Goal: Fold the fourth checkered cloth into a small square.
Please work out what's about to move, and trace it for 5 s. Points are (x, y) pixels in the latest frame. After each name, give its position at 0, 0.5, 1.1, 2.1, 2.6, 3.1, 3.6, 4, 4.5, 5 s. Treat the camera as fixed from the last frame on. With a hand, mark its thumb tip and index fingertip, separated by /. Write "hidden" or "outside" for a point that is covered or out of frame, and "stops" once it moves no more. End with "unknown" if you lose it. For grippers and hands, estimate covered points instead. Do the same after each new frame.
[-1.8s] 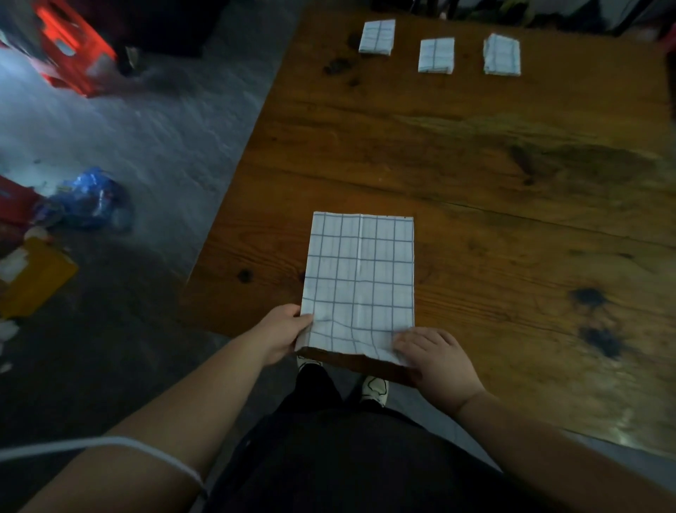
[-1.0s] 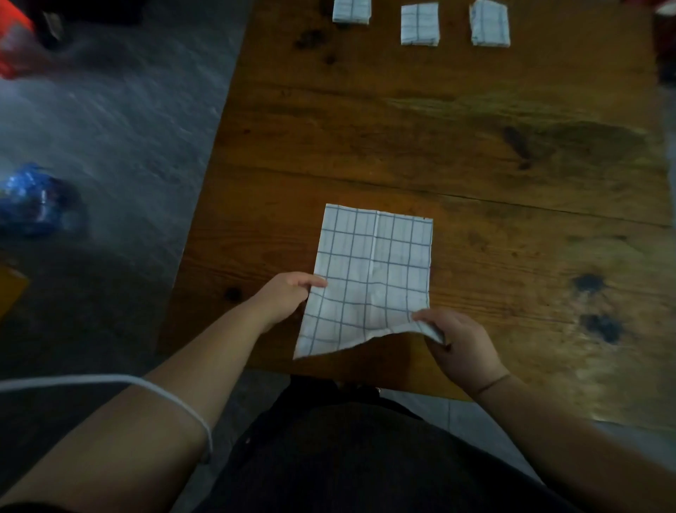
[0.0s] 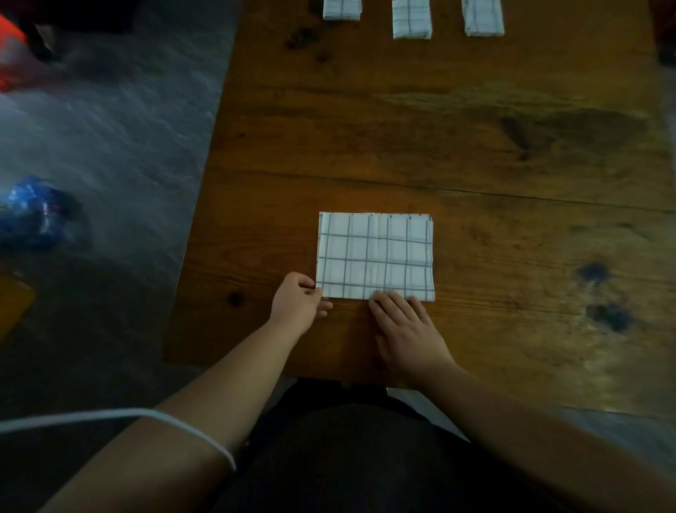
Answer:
white checkered cloth: (375, 256) (375, 257) (374, 258) (373, 255) (372, 254) (370, 253) (374, 256) (374, 258) (370, 251) (342, 258)
left hand: (317, 288)/(313, 281) (360, 328)/(358, 287) (344, 327)/(332, 287) (333, 294)/(336, 263) (308, 266)/(325, 240) (316, 253)/(334, 222) (370, 308)/(377, 275) (364, 290)/(373, 252) (361, 294)/(372, 252) (296, 292)/(298, 262)
right hand: (377, 331)/(371, 296) (381, 333)/(378, 295) (404, 330)/(418, 292) (354, 319)/(352, 282) (329, 323)/(323, 285) (367, 290)/(360, 270) (419, 293)/(434, 281) (418, 294)/(424, 290) (399, 272)/(408, 251) (369, 290)/(362, 271)

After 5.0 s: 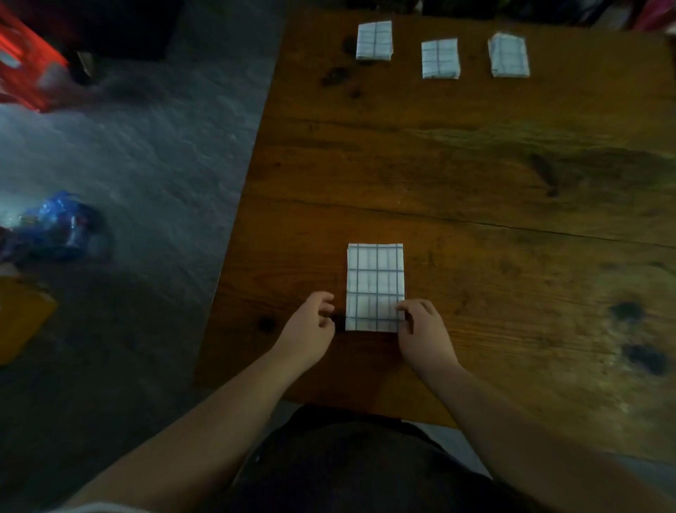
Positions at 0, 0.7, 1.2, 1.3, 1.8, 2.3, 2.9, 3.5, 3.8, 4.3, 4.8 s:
white checkered cloth: (375, 288) (368, 296) (404, 311) (415, 314) stops
left hand: (329, 321)/(332, 290) (343, 335)/(345, 309) (371, 345)/(376, 312) (377, 347)/(384, 316) (399, 370)/(400, 330) (392, 373)/(389, 332) (409, 375)/(406, 333) (372, 359)/(373, 321) (357, 353)/(370, 321) (349, 327)/(372, 305) (358, 306)/(374, 277)
right hand: (402, 321)/(394, 302) (404, 310)/(394, 285) (442, 355)/(433, 327) (456, 362)/(449, 328) (416, 379)/(414, 334) (428, 379)/(432, 339) (409, 377)/(413, 337) (417, 372)/(419, 330) (373, 367)/(365, 329) (372, 369)/(366, 328) (381, 357)/(370, 332)

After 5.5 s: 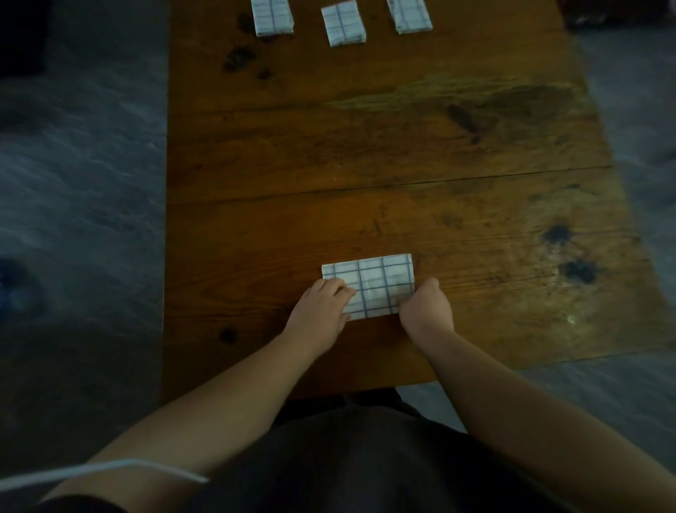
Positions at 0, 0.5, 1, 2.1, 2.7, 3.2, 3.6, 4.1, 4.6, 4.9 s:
white checkered cloth: (369, 287) (369, 285) (342, 290) stops
left hand: (350, 309)/(355, 281) (352, 311)/(356, 278) (319, 313)/(329, 286) (333, 350)/(339, 311) (336, 351)/(342, 312) (355, 347)/(365, 306) stops
right hand: (408, 300)/(417, 291) (399, 291)/(420, 279) (361, 294)/(354, 291) (359, 352)/(357, 312) (361, 352)/(355, 310) (371, 350)/(362, 309) (374, 334)/(365, 299) (360, 290)/(360, 259) (364, 336)/(362, 302) (355, 296)/(357, 265)

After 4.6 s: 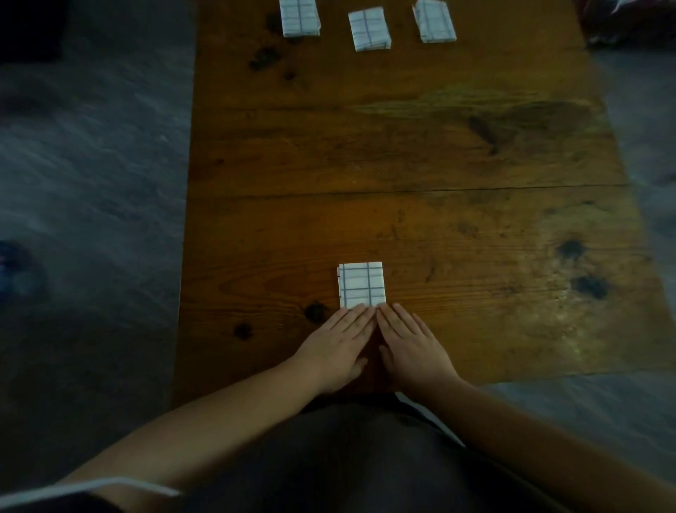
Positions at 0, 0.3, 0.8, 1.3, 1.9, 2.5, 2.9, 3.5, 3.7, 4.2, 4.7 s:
white checkered cloth: (361, 287) (359, 287) (360, 287) (362, 293) (365, 342) outside hidden outside outside outside outside
left hand: (369, 355)/(377, 312) (370, 355)/(378, 311) (369, 351)/(378, 307) (342, 328)/(357, 302) (346, 349)/(342, 328) outside unknown
right hand: (379, 339)/(378, 305) (372, 298)/(374, 268) (385, 295)/(391, 274) (377, 290)/(380, 283) (390, 329)/(384, 316) outside unknown

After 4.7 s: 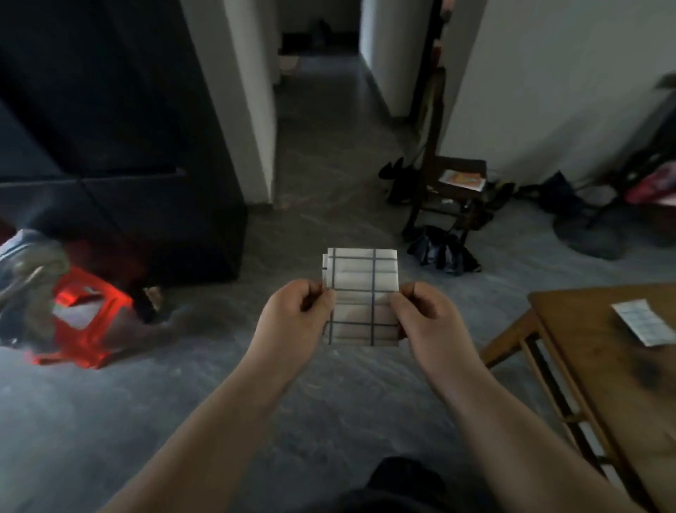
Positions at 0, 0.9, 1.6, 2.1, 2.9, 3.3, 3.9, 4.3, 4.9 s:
white checkered cloth: (361, 296) (494, 134) (603, 121) outside outside outside outside outside outside
left hand: (332, 292)/(332, 310) (481, 122)/(480, 130) (595, 108)/(594, 111) outside outside outside outside outside outside
right hand: (389, 291)/(385, 309) (509, 138)/(505, 145) (616, 119)/(610, 123) outside outside outside outside outside outside

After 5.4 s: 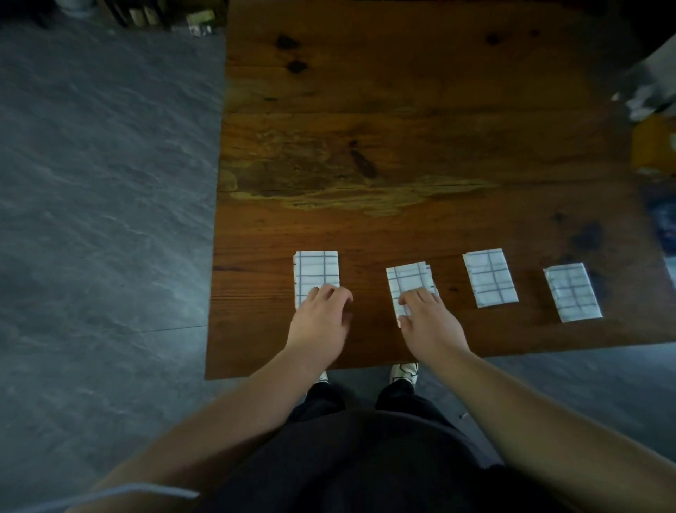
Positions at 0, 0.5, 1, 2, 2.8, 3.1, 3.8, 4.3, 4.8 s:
white checkered cloth: (413, 292) (414, 294) (412, 293) (405, 275) stops
left hand: (349, 308)/(350, 292) (411, 323)/(408, 308) (407, 318)/(406, 308) (392, 300)/(392, 282) (491, 303)/(483, 281) (481, 297)/(481, 274) (480, 294)/(487, 275) (537, 294)/(543, 270) (582, 321)/(568, 293)
right hand: (401, 311)/(398, 295) (443, 326)/(434, 305) (435, 315)/(426, 307) (427, 301)/(420, 285) (516, 299)/(508, 283) (514, 296)/(505, 282) (517, 295)/(509, 281) (585, 295)/(576, 282) (607, 312)/(595, 295)

